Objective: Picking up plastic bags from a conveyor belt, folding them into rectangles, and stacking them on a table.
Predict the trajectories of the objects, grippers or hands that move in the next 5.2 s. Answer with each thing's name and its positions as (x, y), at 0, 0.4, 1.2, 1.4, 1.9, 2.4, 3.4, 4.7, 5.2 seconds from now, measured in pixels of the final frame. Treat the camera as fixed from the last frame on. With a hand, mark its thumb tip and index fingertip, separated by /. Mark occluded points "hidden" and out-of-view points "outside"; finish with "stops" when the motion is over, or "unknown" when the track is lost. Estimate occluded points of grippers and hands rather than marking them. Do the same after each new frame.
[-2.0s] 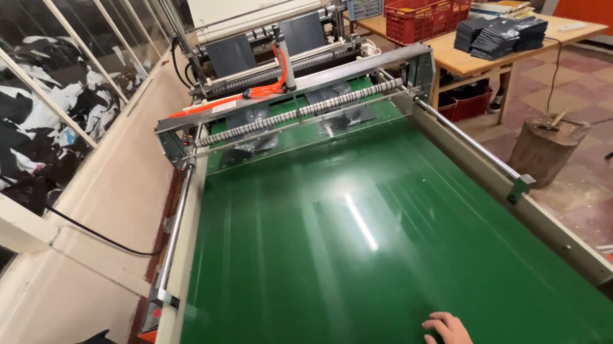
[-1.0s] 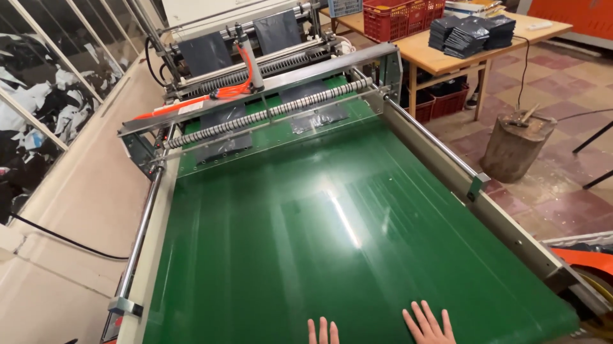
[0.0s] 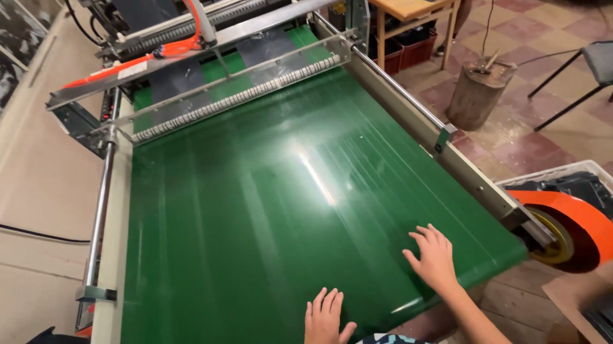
dark gray plastic bag: (270, 57) (270, 57) (270, 57) (357, 203) (374, 232) (358, 221) (357, 224) (372, 226) (381, 225)
left hand: (354, 324)/(340, 293) (355, 330)/(346, 302) (384, 325)/(368, 281) (388, 327)/(373, 286) (370, 328)/(366, 328) (306, 191)/(301, 194) (287, 218)/(313, 218) (363, 267)/(369, 268) (367, 220)/(352, 223)
right hand: (405, 252)/(411, 235) (397, 260)/(402, 246) (414, 217)/(428, 205) (427, 242)/(451, 235) (464, 276)/(459, 259) (391, 151)/(376, 175) (394, 209)/(388, 201) (357, 280)/(358, 277) (409, 242)/(405, 243)

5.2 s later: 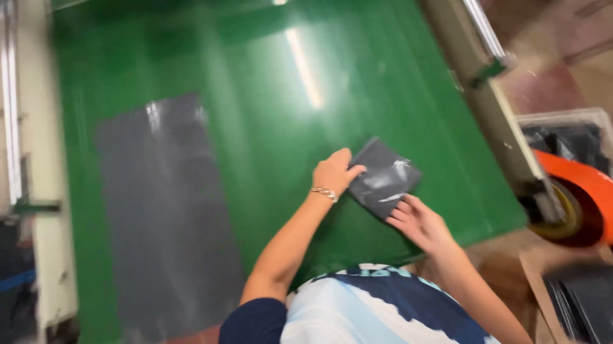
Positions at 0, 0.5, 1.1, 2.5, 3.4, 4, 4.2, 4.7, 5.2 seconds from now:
dark gray plastic bag: (170, 220) (150, 223) (145, 193) (162, 185) (173, 205) (205, 197) (207, 200) (370, 179) (372, 177)
left hand: (366, 167)/(347, 165) (237, 319)/(214, 294) (104, 250)/(109, 242) (98, 191)/(88, 182) (166, 250)/(158, 254) (183, 196)/(166, 195) (179, 200)/(170, 196) (357, 166)/(340, 160) (367, 164)/(354, 148)
right hand: (407, 197)/(402, 198) (266, 311)/(233, 304) (202, 233)/(197, 222) (211, 191)/(196, 185) (165, 252)/(150, 232) (216, 203)/(215, 204) (212, 209)/(217, 207) (391, 190)/(418, 168) (392, 184)/(413, 165)

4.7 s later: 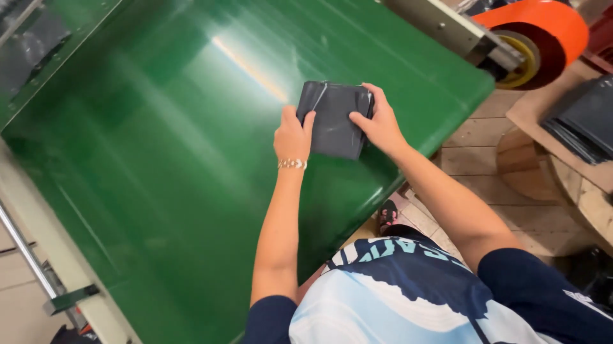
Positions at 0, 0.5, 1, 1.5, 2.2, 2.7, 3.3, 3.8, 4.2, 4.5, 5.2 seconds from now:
dark gray plastic bag: (333, 119) (343, 118) (499, 107) outside outside outside hidden hidden hidden hidden hidden
left hand: (313, 113)/(297, 117) (327, 110)/(309, 103) (477, 102)/(467, 76) (548, 150)/(547, 137) (568, 128)/(567, 102) (556, 162)/(549, 146) (321, 233)/(322, 224) (249, 292)/(244, 284) (236, 297)/(234, 295) (235, 297)/(234, 293) (235, 293)/(235, 288)
right hand: (352, 117)/(364, 84) (357, 115)/(364, 87) (542, 98)/(554, 82) outside (594, 99)/outside (575, 111)/(600, 86) (462, 100)/(464, 91) (270, 261)/(259, 247) (267, 268)/(255, 254) stops

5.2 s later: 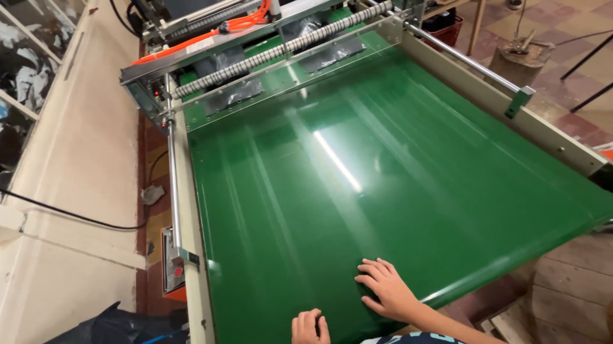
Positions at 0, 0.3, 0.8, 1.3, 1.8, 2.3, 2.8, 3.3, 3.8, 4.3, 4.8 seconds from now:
dark gray plastic bag: (321, 43) (321, 43) (321, 43) (321, 43) (321, 43) (321, 43) (321, 43) (321, 43) (472, 158) (462, 153) (464, 162)
left hand: (320, 317)/(320, 312) (319, 317)/(319, 313) (320, 318)/(320, 314) (330, 319)/(313, 308) (335, 317)/(316, 302) (375, 297)/(357, 279) (441, 302)/(427, 270) (481, 284)/(459, 257) (486, 256)/(490, 261) (472, 243)/(471, 239) (472, 276)/(472, 261)
right hand: (363, 298)/(357, 281) (363, 299)/(358, 281) (364, 300)/(358, 281) (363, 299)/(357, 269) (365, 299)/(359, 279) (404, 285)/(398, 267) (465, 295)/(454, 253) (516, 281)/(503, 240) (569, 226)/(555, 226) (558, 238)/(537, 209) (566, 223)/(555, 214)

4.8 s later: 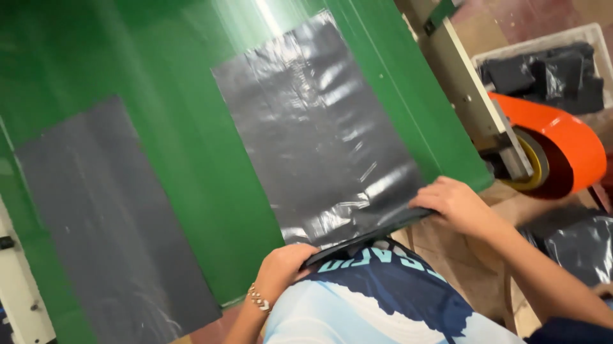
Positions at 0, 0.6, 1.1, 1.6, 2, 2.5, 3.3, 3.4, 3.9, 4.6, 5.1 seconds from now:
dark gray plastic bag: (318, 143) (304, 107) (298, 106) (299, 124) (304, 127) (309, 123) (335, 132) (330, 134) (328, 127) stops
dark gray plastic bag: (115, 225) (115, 225) (115, 225) (115, 225) (115, 225) (115, 225) (115, 225) (115, 225) (106, 243) (97, 196) (138, 167)
left hand: (313, 267)/(316, 251) (226, 76)/(222, 73) (234, 95)/(263, 95) (246, 140)/(227, 130) (293, 137)/(270, 108) (274, 166)/(276, 162) (305, 126)/(290, 136) (291, 140)/(280, 145) (208, 325)/(171, 300) (19, 241)/(17, 237) (38, 142)/(32, 138)
right hand: (423, 215)/(414, 206) (313, 41)/(314, 25) (315, 49)/(310, 37) (359, 126)/(355, 118) (285, 139)/(289, 96) (305, 175)/(289, 139) (363, 148)/(359, 148) (366, 149)/(363, 147) (241, 307)/(195, 305) (124, 192)/(120, 181) (118, 116)/(109, 87)

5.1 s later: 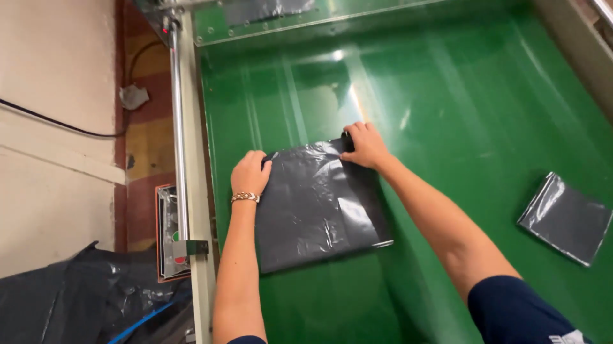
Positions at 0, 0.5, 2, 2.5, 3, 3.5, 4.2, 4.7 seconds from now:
dark gray plastic bag: (321, 205) (318, 223) (346, 248) (454, 258) (558, 216) (558, 220) outside outside
left hand: (270, 162)/(265, 157) (237, 196)/(280, 198) (330, 242)/(313, 251) (457, 265)/(442, 258) (548, 196)/(529, 193) (546, 202)/(544, 192) outside outside
right hand: (342, 156)/(345, 131) (350, 189)/(350, 181) (367, 256)/(359, 254) (465, 268)/(474, 247) (595, 227)/outside (593, 232)/outside outside outside

